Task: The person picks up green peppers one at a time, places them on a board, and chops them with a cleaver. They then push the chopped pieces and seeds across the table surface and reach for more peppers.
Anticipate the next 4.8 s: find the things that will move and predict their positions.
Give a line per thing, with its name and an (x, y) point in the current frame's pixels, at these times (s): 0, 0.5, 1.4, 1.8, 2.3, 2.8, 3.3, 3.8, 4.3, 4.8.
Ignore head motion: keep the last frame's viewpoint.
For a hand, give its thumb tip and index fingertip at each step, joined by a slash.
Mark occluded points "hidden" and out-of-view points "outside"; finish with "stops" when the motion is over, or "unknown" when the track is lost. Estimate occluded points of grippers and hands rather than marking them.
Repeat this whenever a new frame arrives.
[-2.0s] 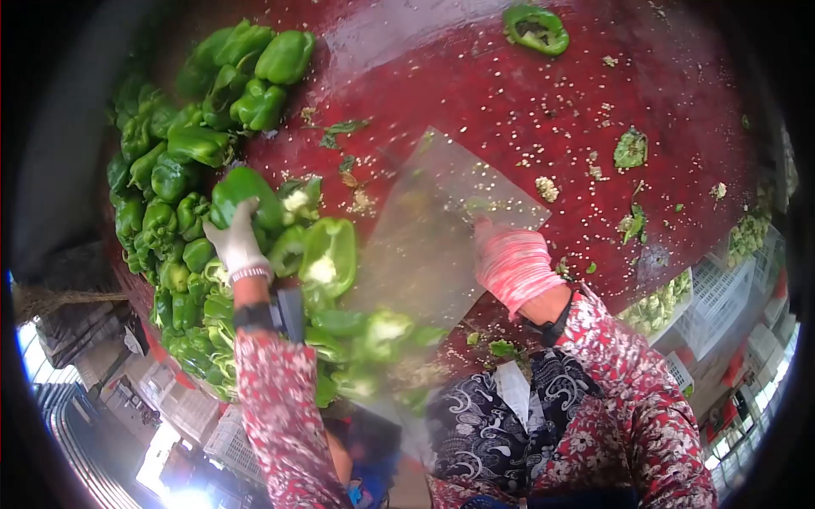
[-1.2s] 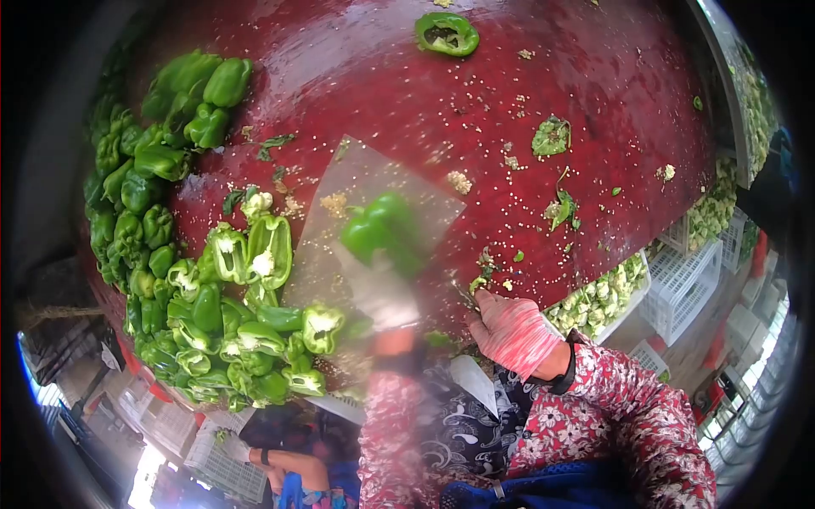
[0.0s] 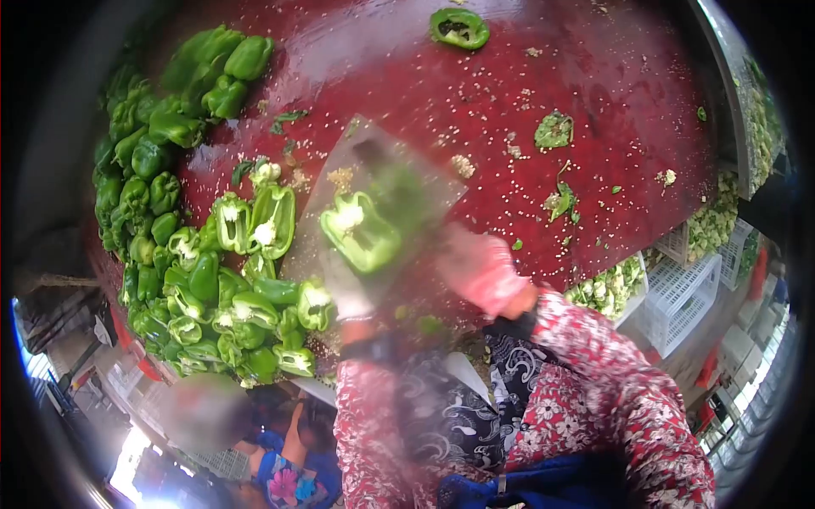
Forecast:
cleaver: (388, 178) (429, 191) (213, 262) (347, 184) (327, 156) (445, 158) (411, 205) (382, 156) (376, 154) (446, 168)
large green bell pepper: (372, 227) (378, 229) (158, 347) hidden hidden hidden hidden hidden hidden hidden
long green bell pepper: (176, 127) (176, 127) (176, 127) (176, 127) (197, 147) (382, 193) (405, 193) (384, 186) (371, 193) (381, 234)
green pepper top: hidden hidden hidden hidden hidden hidden hidden (393, 150) (392, 152) (436, 122)
left hand: (343, 247)/(327, 229) (369, 250)/(330, 229) (150, 356)/(149, 356) (166, 161)/(161, 168) (182, 154)/(190, 156) (417, 242)/(403, 227) (404, 234)/(360, 168) (402, 214)/(354, 168) (385, 213)/(356, 202) (381, 250)/(356, 229)
right hand: (444, 253)/(442, 239) (453, 249)/(450, 225) (255, 300)/(251, 290) (371, 210)/(379, 198) (372, 209)/(375, 200) (451, 223)/(463, 212) (461, 267)/(465, 260) (435, 237)/(430, 208) (424, 231)/(423, 198) (477, 207)/(478, 196)

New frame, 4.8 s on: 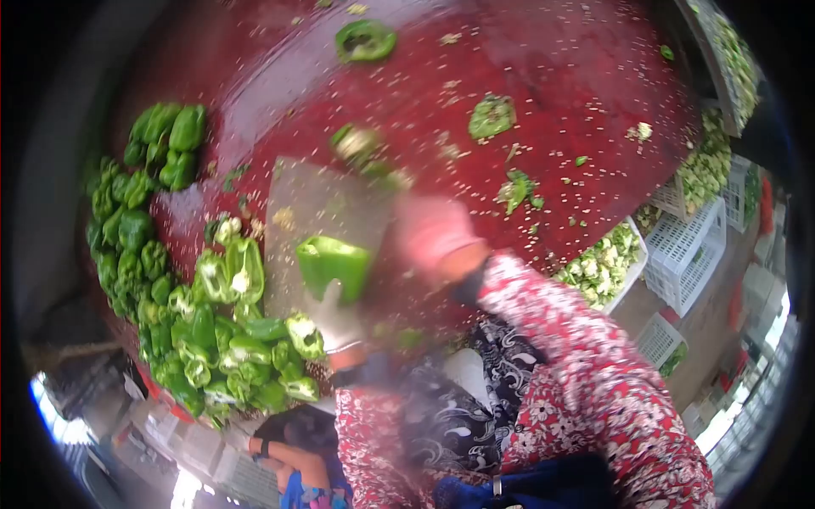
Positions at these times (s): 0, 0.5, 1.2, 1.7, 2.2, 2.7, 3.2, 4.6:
cleaver: (372, 193) (370, 252) (337, 294) (359, 223) (305, 326) (277, 347) (297, 179) (322, 254)
long green bell pepper: (334, 266) (274, 364) (332, 276) (326, 273) (279, 353) (185, 398) hidden hidden
smooth green bell pepper: (187, 129) (187, 129) (187, 129) (187, 129) (187, 129) (187, 129) (187, 129) (295, 255)
green pepper top: (358, 146) (494, 57) stops
left hand: (336, 281)/(313, 265) (284, 377)/(268, 358) (323, 288)/(318, 297) (321, 297)/(318, 291) (289, 359)/(271, 352) (182, 407)/(183, 410) (180, 166)/(155, 152) (286, 270)/(267, 274)
right hand: (411, 225)/(412, 212) (410, 298)/(412, 284) (386, 333)/(385, 325) (396, 275)/(398, 258) (345, 356)/(338, 343) (293, 352)/(291, 347) (343, 240)/(346, 214) (359, 271)/(358, 253)

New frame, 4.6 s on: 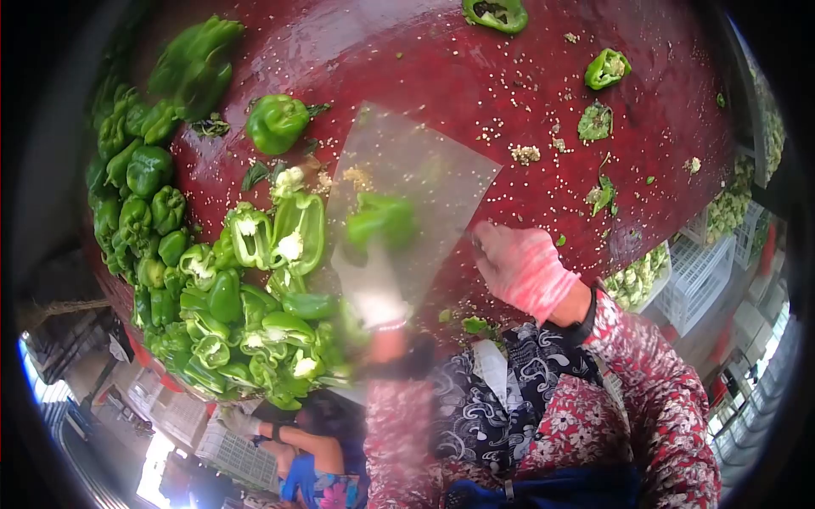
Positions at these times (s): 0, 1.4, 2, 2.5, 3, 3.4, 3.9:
cleaver: (436, 227) hidden (432, 192) (389, 208) (420, 155) (287, 345) (379, 138)
small lobed green pepper: (276, 123) (276, 123) (365, 193) (373, 195) (369, 199) (252, 361) hidden
left hand: (369, 239)/(335, 241) (208, 309)/(174, 316) (363, 193)/(323, 180) (364, 198)/(343, 195) (352, 213)/(334, 197) (257, 355)/(225, 369) (169, 263)/(143, 274)
right hand: (482, 253)/(481, 233) (386, 313)/(383, 307) (478, 266)/(490, 254) (449, 274)/(452, 261) (462, 220)/(466, 203) (338, 372)/(326, 361) (422, 193)/(429, 180)

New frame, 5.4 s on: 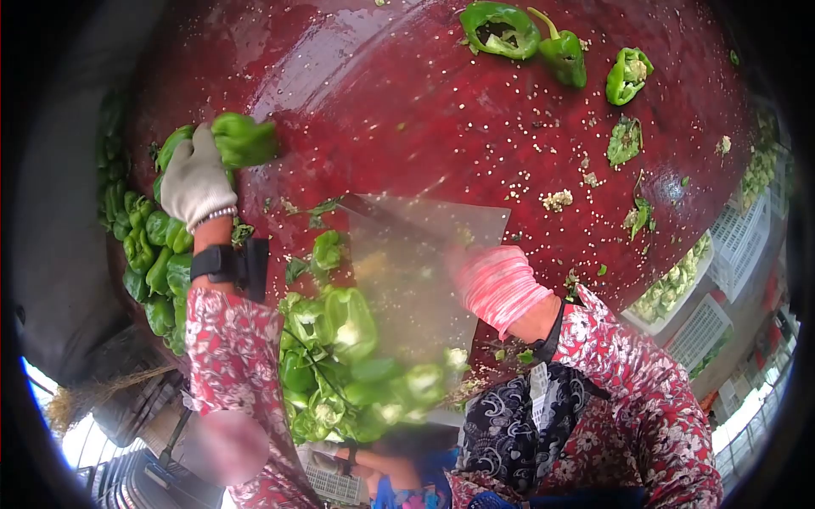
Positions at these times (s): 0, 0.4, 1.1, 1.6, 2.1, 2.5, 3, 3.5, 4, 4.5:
cleaver: (397, 225) (397, 230) (480, 302) (489, 345) (464, 304) (395, 374) (358, 325) (408, 227) (398, 236) (440, 313)
plump green bell pepper: (244, 140) (318, 116) (439, 299) (440, 305) (435, 299) (368, 384) (270, 438) hidden hidden hidden
yellowish green pepper: (218, 355) (218, 355) (218, 355) (218, 355) (218, 355) (218, 355) (218, 355) (189, 306) (321, 300) (415, 283)
left hand: (230, 133)/(198, 133) (311, 124)/(294, 117) (452, 329)/(440, 327) (446, 328)/(407, 323) (439, 337)/(405, 324) (389, 403)/(357, 405) (269, 442)/(259, 452) (194, 329)/(182, 327) (327, 371)/(327, 371) (412, 331)/(381, 324)
right hand: (471, 275)/(463, 256) (468, 277)/(464, 259) (515, 366)/(527, 345) (524, 373)/(532, 364) (508, 345)/(507, 333) (446, 402)/(438, 390) (414, 364)/(400, 350) (458, 279)/(468, 260) (459, 289)/(458, 268) (489, 344)/(491, 331)

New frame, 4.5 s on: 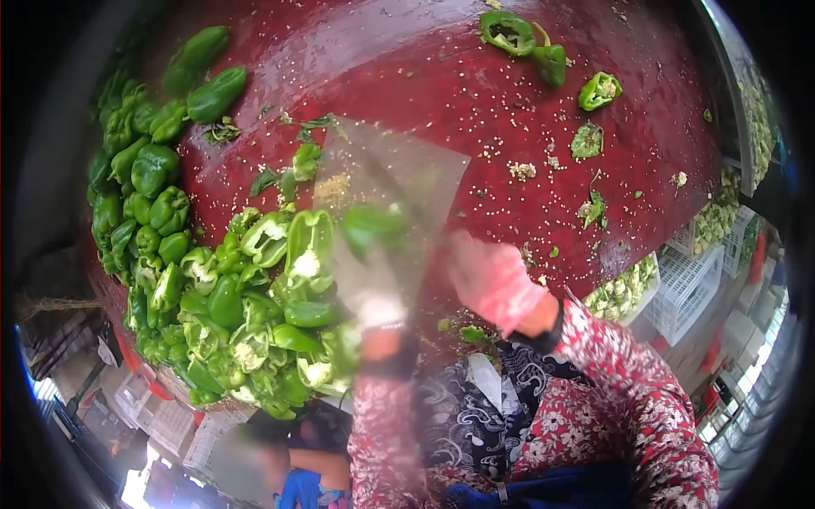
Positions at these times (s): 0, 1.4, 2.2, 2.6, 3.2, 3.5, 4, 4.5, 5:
cleaver: (407, 223) (374, 249) (358, 179) (361, 177) (374, 176) (378, 174) (365, 178) (361, 180) (357, 179)
yellowish green pepper: (374, 229) (349, 266) hidden hidden hidden hidden hidden hidden hidden
green pepper half with white core: hidden hidden hidden hidden (215, 235) (202, 205) stops
left hand: (373, 245)/(342, 235) (338, 309)/(293, 302) (230, 385)/(206, 390) (167, 338)/(156, 338) (180, 288)/(183, 288) (153, 302)/(146, 303) (182, 281)/(167, 267) (182, 289)/(165, 270) (174, 302)/(156, 296)
right hand: (451, 264)/(454, 252) (427, 296)/(428, 280) (403, 224)/(406, 203) (401, 222)/(408, 192) (411, 219)/(414, 188) (418, 219)/(424, 192) (405, 226)/(411, 201) stops

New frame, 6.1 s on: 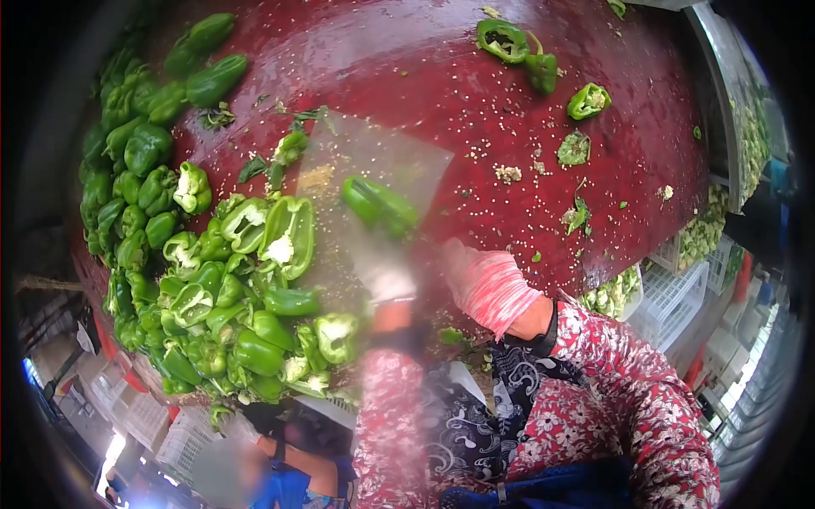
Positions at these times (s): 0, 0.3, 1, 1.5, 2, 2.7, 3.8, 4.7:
cleaver: (401, 229) (359, 198) (386, 198) (333, 272) (393, 204) (430, 234) (373, 233) (389, 255)
slender green pepper: (379, 206) (373, 196) (358, 210) (254, 308) (280, 300) stops
left hand: (384, 221)/(355, 207) (378, 224)/(350, 212) (374, 228)/(354, 225) (274, 320)/(232, 327) (333, 331)/(293, 329) (408, 359)/(383, 349) (394, 363)/(377, 353) (272, 330)/(242, 316)
right hand: (452, 276)/(454, 261) (409, 245)/(410, 236) (438, 242)/(444, 231) (373, 307)/(373, 292) (437, 262)/(435, 236) (469, 292)/(466, 258) (437, 306)/(418, 263) (417, 306)/(432, 293)

